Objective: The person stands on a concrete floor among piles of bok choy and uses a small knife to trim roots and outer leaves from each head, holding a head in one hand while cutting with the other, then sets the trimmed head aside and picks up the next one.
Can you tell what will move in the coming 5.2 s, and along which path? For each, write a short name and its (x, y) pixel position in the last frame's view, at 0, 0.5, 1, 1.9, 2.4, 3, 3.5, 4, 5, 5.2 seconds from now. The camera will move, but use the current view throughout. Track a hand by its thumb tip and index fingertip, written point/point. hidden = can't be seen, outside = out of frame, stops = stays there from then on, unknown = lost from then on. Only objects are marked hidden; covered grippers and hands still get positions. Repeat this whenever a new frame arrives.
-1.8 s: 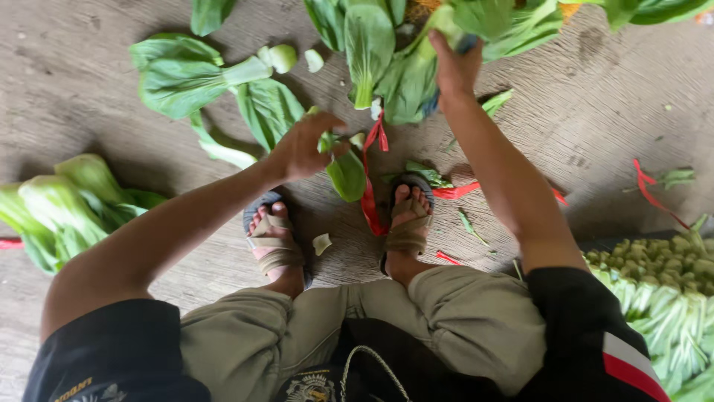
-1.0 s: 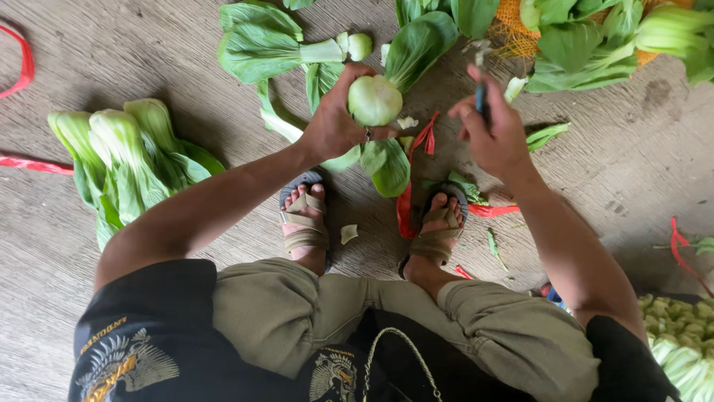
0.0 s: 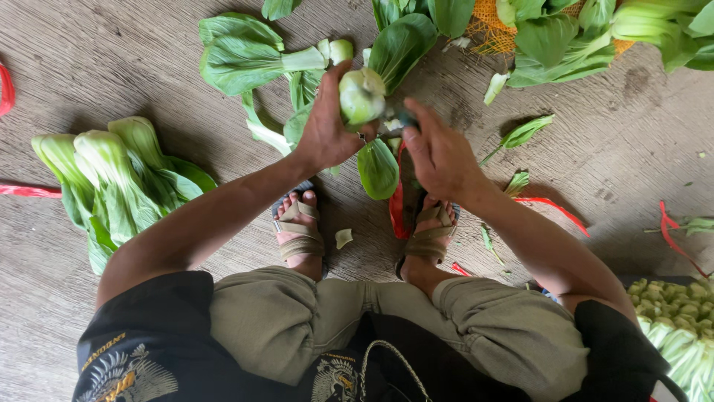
small blue-handled knife: (402, 118) (388, 135) (406, 94) (431, 93) (466, 104) (428, 125) (463, 79) (491, 63) (419, 97) (410, 108)
bok choy head: (360, 96) (365, 102) (373, 129) (375, 145) (370, 127) (187, 137) (201, 143) stops
bok choy head: hidden hidden hidden hidden hidden hidden hidden hidden (385, 66) (384, 86)
left hand: (371, 125)/(349, 62) (379, 138)/(365, 82) (378, 158)/(372, 101) (384, 167)/(376, 114) (371, 162)/(379, 108) (212, 136)/(151, 117) (372, 99)/(379, 78) unknown
right hand: (409, 131)/(412, 105) (398, 141)/(400, 128) (423, 111)/(424, 96) (438, 103)/(440, 97) (469, 113)/(476, 105) (436, 135)/(441, 124) (464, 98)/(472, 86) (493, 80)/(497, 65) (419, 108)/(434, 98) (418, 117)/(435, 104)

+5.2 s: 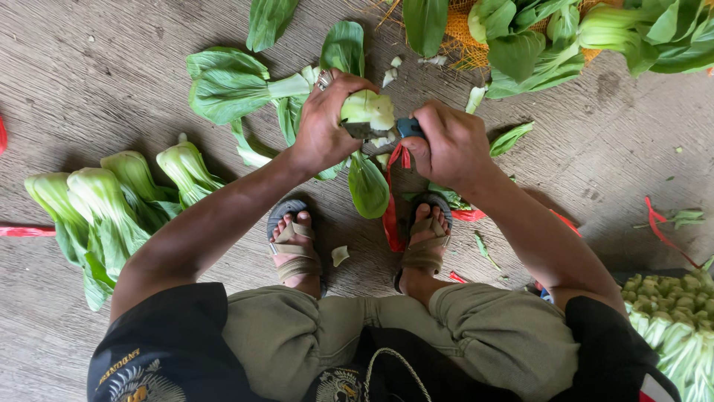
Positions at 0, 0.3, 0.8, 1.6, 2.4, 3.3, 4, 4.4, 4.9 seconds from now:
small blue-handled knife: (393, 128) (419, 85) (437, 110) (436, 102) (459, 46) (531, 63) (431, 129) (375, 110) (382, 106)
bok choy head: (366, 112) (366, 133) (318, 106) (154, 186) stops
large bok choy head: hidden hidden hidden hidden hidden (446, 58) (383, 80) (363, 66) (364, 64)
left hand: (374, 124)/(370, 91) (385, 139)/(372, 103) (333, 122)/(314, 79) (260, 162)/(252, 129) (335, 222)/(348, 197) (458, 77)/(422, 40) (397, 132)/(380, 33) (378, 99)/(343, 32) (383, 96)/(340, 35)
right hand: (401, 137)/(417, 123) (430, 91)/(440, 96) (438, 113)/(442, 124) (444, 110)/(445, 123) (460, 48)/(467, 22) (516, 88)/(520, 76) (445, 137)/(466, 126) (400, 125)/(417, 119) (400, 125)/(421, 119)

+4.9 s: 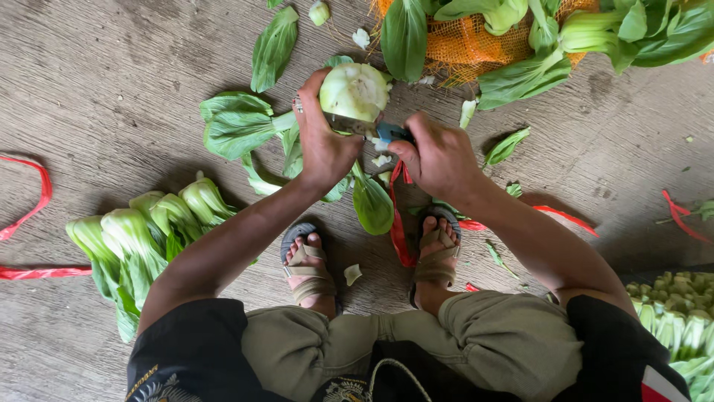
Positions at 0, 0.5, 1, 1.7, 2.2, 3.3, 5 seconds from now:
small blue-handled knife: (374, 128) (377, 131) (439, 101) (440, 80) (391, 149) (438, 111) (515, 43)
large bok choy head: (354, 94) (352, 115) (354, 127) (360, 134) (360, 132) (132, 233) (165, 237)
left hand: (375, 120)/(329, 72) (364, 134)/(326, 88) (381, 149)/(333, 98) (377, 143)/(343, 104) (377, 159)/(345, 102) (181, 228)/(112, 224) (343, 171)/(361, 184)
right hand: (391, 144)/(412, 136) (389, 144)/(414, 135) (452, 111)/(452, 115) (449, 101)/(444, 117) (403, 159)/(435, 145) (450, 114)/(463, 124) (493, 60)/(497, 38)

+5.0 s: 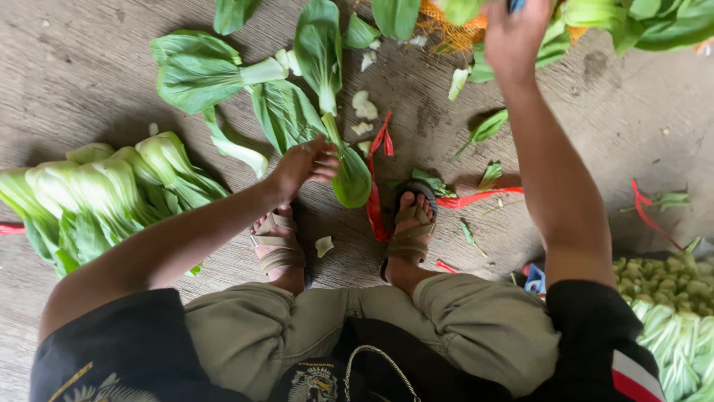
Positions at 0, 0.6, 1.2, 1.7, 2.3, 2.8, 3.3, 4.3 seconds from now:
small blue-handled knife: (515, 4) (420, 165) (348, 101) (338, 109) (490, 49) (421, 104) (432, 102) (339, 155)
bok choy head: (469, 11) (303, 101) (310, 71) (307, 82) (335, 128) (298, 84) outside (38, 119)
slender bok choy head: hidden (218, 146) (218, 146) (218, 146) (218, 146) (218, 146) (218, 146) (302, 121)
left hand: (318, 135)/(337, 150) (342, 137)/(321, 73) (341, 108)/(294, 41) (329, 105)/(285, 64) (336, 159)/(347, 89) (320, 115)/(295, 60) (120, 130)/(96, 109) (333, 147)/(309, 87)
right hand: (490, 22)/outside (413, 135)/(412, 122) (380, 141)/(384, 120) (372, 139)/(372, 124) (458, 90)/(460, 82) (398, 134)/(410, 118) (430, 120)/(444, 106) (357, 164)/(374, 142)

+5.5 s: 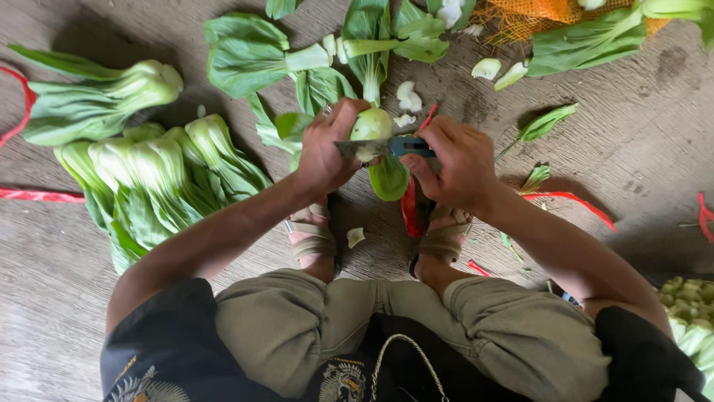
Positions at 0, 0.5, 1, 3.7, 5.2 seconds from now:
small blue-handled knife: (388, 146) (478, 82) (469, 113) outside outside
slender bok choy head: (370, 132) (360, 142) (146, 88) (121, 119) (121, 119)
left hand: (374, 151)/(364, 110) (374, 162)/(357, 118) (145, 106)/(129, 76) outside outside
right hand: (404, 158)/(423, 142) (466, 96)/(481, 106) (466, 117)/(481, 126) outside outside

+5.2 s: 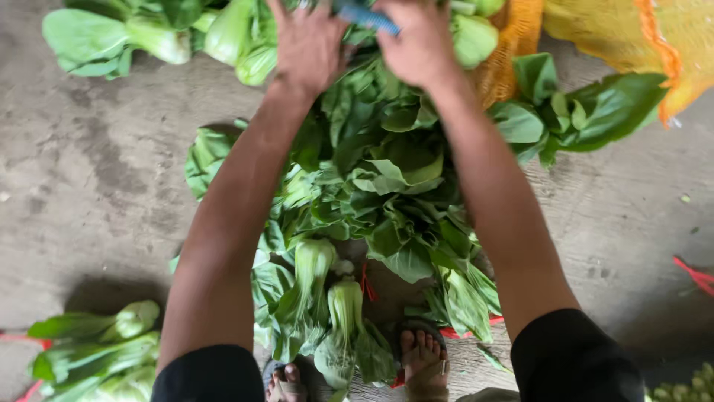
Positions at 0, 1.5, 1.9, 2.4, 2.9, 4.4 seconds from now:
small blue-handled knife: (363, 16) (492, 231) (501, 271) (356, 293) (356, 286) (281, 335)
big bunch of bok choy: (374, 134) (374, 281) stops
large bok choy head: hidden hidden (319, 254) (267, 288) (254, 304) (259, 310)
left hand: (350, 51)/(347, 13) (271, 200)/(263, 188) (335, 264)/(300, 247) (292, 323)/(239, 264) (260, 344)/(260, 277) (282, 354)/(252, 281)
right hand: (380, 33)/(375, 26) (493, 242)/(480, 221) (505, 315)/(494, 287) (365, 316)/(362, 297) (376, 305)/(374, 290) (325, 334)/(311, 323)

